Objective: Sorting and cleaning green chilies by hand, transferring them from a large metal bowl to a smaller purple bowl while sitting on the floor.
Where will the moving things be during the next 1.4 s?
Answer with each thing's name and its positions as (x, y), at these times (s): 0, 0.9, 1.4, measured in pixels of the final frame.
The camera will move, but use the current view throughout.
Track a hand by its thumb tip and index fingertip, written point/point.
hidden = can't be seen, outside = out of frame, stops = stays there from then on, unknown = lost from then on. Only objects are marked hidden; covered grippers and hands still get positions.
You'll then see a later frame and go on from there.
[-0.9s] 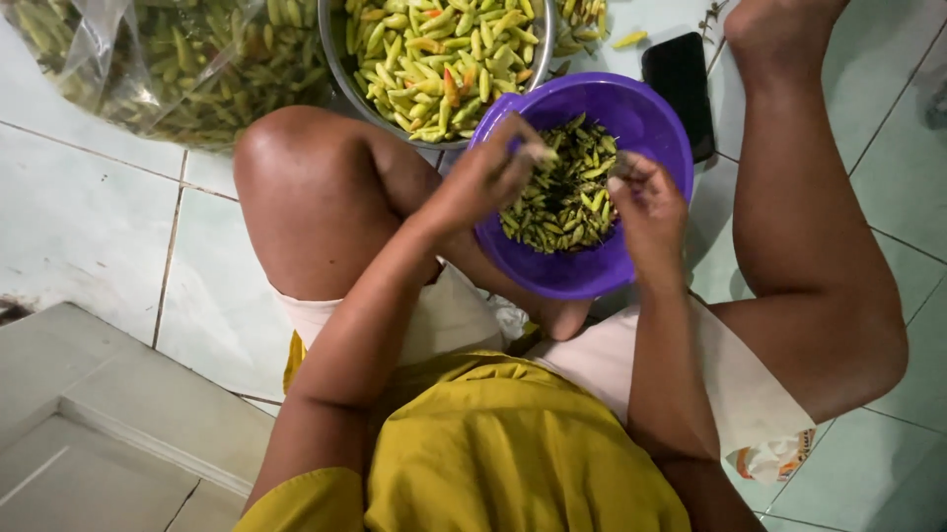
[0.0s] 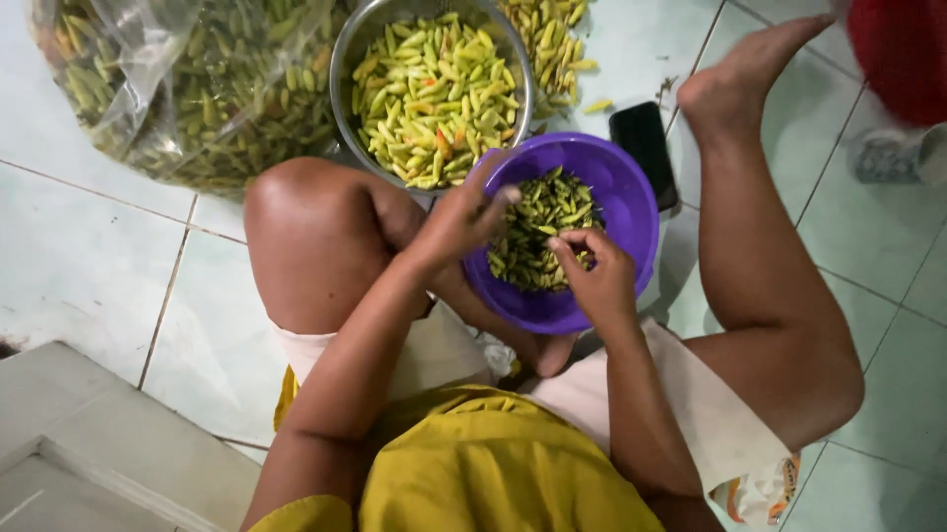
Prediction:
small green chili: (555, 241) (497, 168) hidden
left hand: (524, 197)/(521, 147) (500, 175)/(512, 166) (467, 157)/(477, 130)
right hand: (553, 244)/(561, 239) (568, 230)/(566, 228) (538, 257)/(533, 243)

